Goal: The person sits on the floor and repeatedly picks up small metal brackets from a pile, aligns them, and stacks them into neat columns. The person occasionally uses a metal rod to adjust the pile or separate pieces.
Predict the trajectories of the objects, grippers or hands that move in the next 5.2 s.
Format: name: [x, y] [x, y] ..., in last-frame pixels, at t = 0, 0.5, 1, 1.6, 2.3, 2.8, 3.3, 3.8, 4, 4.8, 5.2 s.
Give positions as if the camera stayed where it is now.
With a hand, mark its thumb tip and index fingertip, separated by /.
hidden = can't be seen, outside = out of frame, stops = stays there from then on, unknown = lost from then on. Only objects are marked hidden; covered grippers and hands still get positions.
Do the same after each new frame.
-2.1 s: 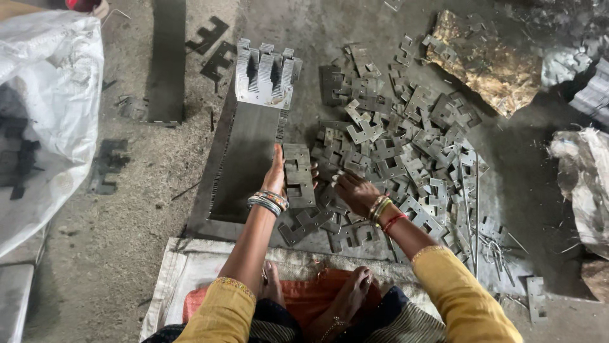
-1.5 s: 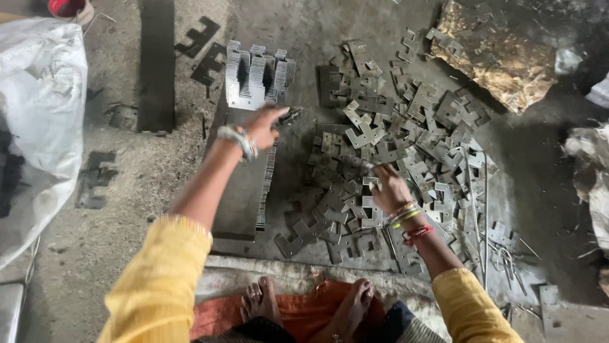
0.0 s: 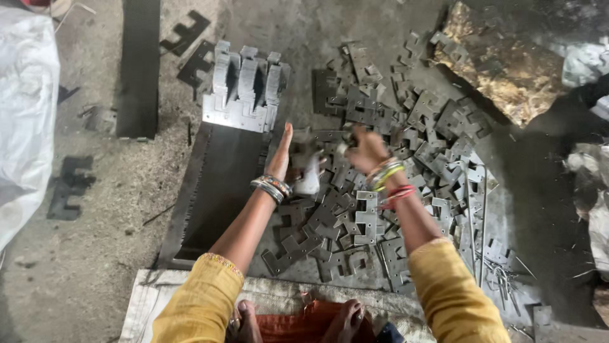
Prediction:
bunch of E-shaped metal brackets: [303, 170] [288, 176] [301, 185] [305, 177] [299, 179] [301, 183] [300, 181] [305, 182] [302, 183] [306, 179] [311, 180]
E-shaped metal bracket: [289, 252] [289, 252] [289, 252] [289, 252] [289, 252] [289, 252] [289, 252] [297, 255] [314, 237] hidden hidden
left hand: [289, 130]/[291, 124] [289, 148]/[291, 148] [287, 147]/[291, 152] [293, 148]/[296, 145] [266, 140]/[289, 142] [282, 145]/[289, 144] [293, 149]/[299, 146] [287, 145]/[293, 141] [281, 143]/[300, 149] [295, 155]/[308, 163] [290, 147]/[297, 147]
right hand: [354, 150]/[358, 138] [353, 174]/[348, 155] [355, 187]/[337, 162] [331, 167]/[325, 154] [331, 157]/[333, 133] [352, 170]/[346, 150] [357, 211]/[346, 201] [314, 259]/[308, 242] [334, 240]/[326, 228] [323, 216]/[326, 204] [337, 193]/[353, 173]

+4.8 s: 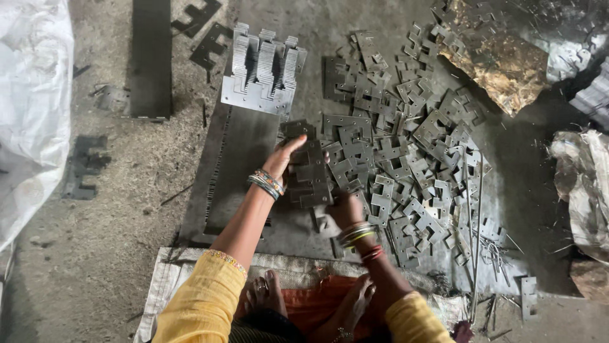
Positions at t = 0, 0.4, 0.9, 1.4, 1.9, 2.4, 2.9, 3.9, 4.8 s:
bunch of E-shaped metal brackets: [306, 165] [311, 166] [305, 168] [305, 168] [301, 135] [271, 107] [264, 100] [259, 101] [259, 101]
left hand: [301, 139]/[312, 148] [296, 131]/[298, 133] [303, 135]/[310, 132] [301, 137]/[306, 136] [287, 156]/[296, 119] [267, 131]/[289, 56] [262, 109]/[279, 50] [330, 193]/[325, 189] [320, 171]/[314, 157]
right hand: [324, 201]/[327, 190] [338, 179]/[354, 159] [354, 169]/[359, 144] [369, 157]/[376, 147] [363, 215]/[364, 199] [360, 219]/[375, 198] [361, 217]/[372, 195] [388, 190]/[396, 179] [373, 190]/[380, 178]

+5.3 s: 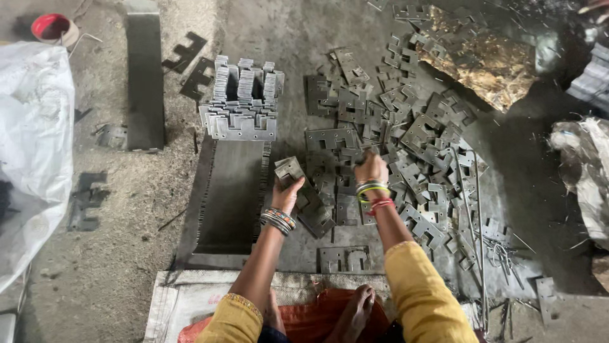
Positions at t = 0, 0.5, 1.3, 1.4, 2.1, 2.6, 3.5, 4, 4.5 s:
bunch of E-shaped metal brackets: [301, 192] [298, 190] [301, 188] [306, 194] [302, 189] [305, 190] [311, 188] [318, 189] [319, 188]
left hand: [300, 179]/[291, 169] [296, 173]/[291, 168] [298, 165]/[301, 162] [297, 165]/[307, 169] [281, 164]/[285, 171] [278, 167]/[306, 169] [283, 165]/[303, 166] [291, 167]/[322, 171] [297, 168]/[325, 174]
right hand: [353, 164]/[364, 155] [366, 167]/[377, 154] [362, 192]/[357, 184] [357, 182]/[344, 167] [356, 167]/[347, 149] [344, 142]/[340, 125] [392, 163]/[377, 147] [376, 183]/[368, 164] [376, 163]/[373, 149]

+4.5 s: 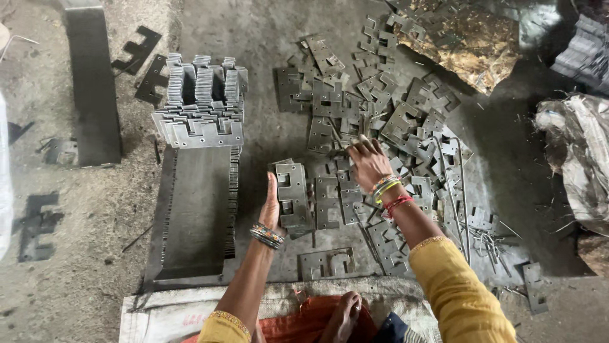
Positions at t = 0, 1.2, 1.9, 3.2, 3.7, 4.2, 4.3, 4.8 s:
bunch of E-shaped metal brackets: [292, 196] [297, 206] [302, 208] [308, 216] [303, 211] stops
left hand: [266, 177]/[297, 179] [282, 180]/[306, 184] [296, 189]/[310, 195] [285, 187]/[285, 176] [270, 179]/[311, 184] [278, 185]/[310, 189] [281, 186]/[309, 190] [271, 186]/[285, 185]
right hand: [353, 164]/[348, 149] [363, 185]/[366, 177] [388, 200]/[406, 185] [361, 189]/[375, 178] [379, 176]/[384, 175] [364, 159]/[375, 152] [356, 163]/[376, 151] [351, 200]/[351, 185]

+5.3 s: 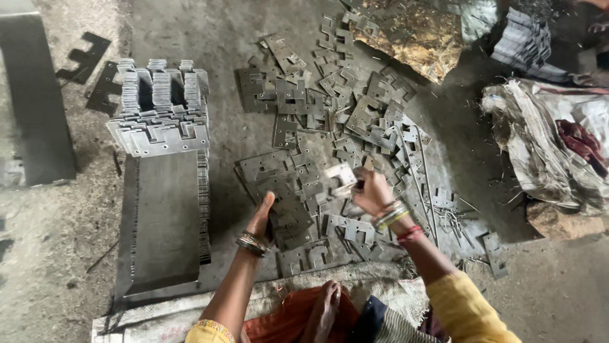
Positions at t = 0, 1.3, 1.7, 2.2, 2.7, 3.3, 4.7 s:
stack of E-shaped metal brackets: [161, 108] [161, 108] [161, 108] [161, 108] [161, 108] [161, 108] [147, 135]
bunch of E-shaped metal brackets: [288, 212] [288, 215] [286, 216] [287, 213] [194, 226] [144, 100] hidden
left hand: [268, 193]/[281, 195] [283, 201]/[290, 196] [276, 197]/[292, 201] [278, 198]/[287, 199] [203, 219]/[189, 208] [136, 154]/[113, 99] [144, 196]/[99, 140]
right hand: [358, 191]/[353, 174] [371, 218]/[363, 203] [380, 181]/[365, 169] [334, 202]/[325, 201] [296, 206]/[273, 186] [288, 183]/[309, 90] [161, 189]/[192, 136]

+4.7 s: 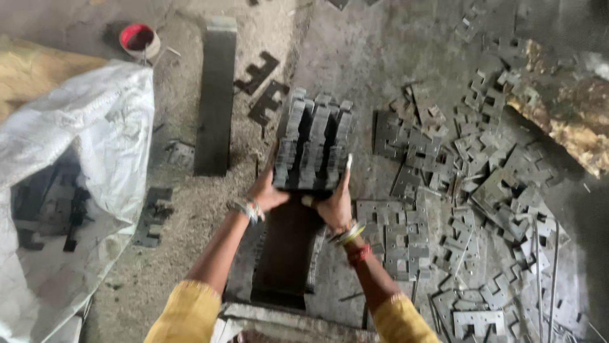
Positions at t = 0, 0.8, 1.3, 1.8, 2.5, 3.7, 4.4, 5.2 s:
bent metal rod: outside outside outside outside outside [568, 168] [547, 124] [602, 143]
stack of E-shaped metal brackets: [314, 141] [317, 136] [320, 135] [325, 133] stops
left hand: [292, 191]/[276, 135] [293, 175]/[269, 128] [283, 85]/[291, 86] [352, 127]/[344, 97] [313, 274]/[331, 261] [307, 275]/[318, 262] [306, 288]/[319, 262] [396, 153]/[385, 144]
right hand: [307, 190]/[350, 152] [319, 190]/[358, 150] [326, 122]/[352, 100] [510, 229]/[517, 222] [566, 285]/[585, 276] [469, 232]/[473, 221] [444, 161]/[450, 142] [497, 216]/[502, 199]

